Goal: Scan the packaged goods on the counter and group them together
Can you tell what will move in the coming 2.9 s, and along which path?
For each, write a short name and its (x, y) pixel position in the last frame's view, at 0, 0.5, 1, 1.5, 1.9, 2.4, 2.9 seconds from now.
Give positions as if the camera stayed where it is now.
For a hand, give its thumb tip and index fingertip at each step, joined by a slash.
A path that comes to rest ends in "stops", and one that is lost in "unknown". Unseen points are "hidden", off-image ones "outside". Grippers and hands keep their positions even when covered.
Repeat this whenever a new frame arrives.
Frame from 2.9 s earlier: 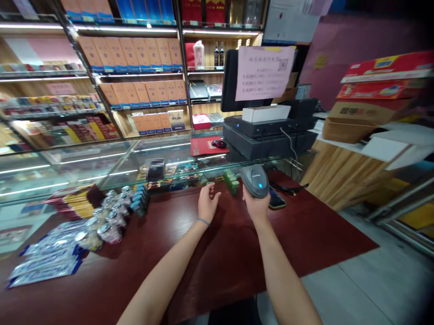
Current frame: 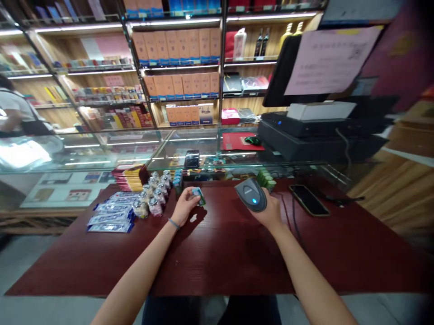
gray handheld barcode scanner: (251, 195) (286, 183) (300, 184) (301, 185) (301, 184) (285, 184) (245, 194)
small green and blue gum pack: (199, 196) (237, 181) (252, 176) (255, 174) (253, 174) hidden hidden
left hand: (201, 196)/(197, 190) (240, 183)/(234, 176) (254, 177)/(252, 173) (254, 176)/(253, 171) (253, 176)/(251, 173) (241, 178)/(237, 170) (187, 183)/(183, 178)
right hand: (248, 201)/(253, 193) (275, 189)/(286, 182) (282, 187)/(295, 183) (281, 188)/(296, 184) (281, 188)/(296, 183) (270, 191)/(282, 182) (239, 203)/(245, 192)

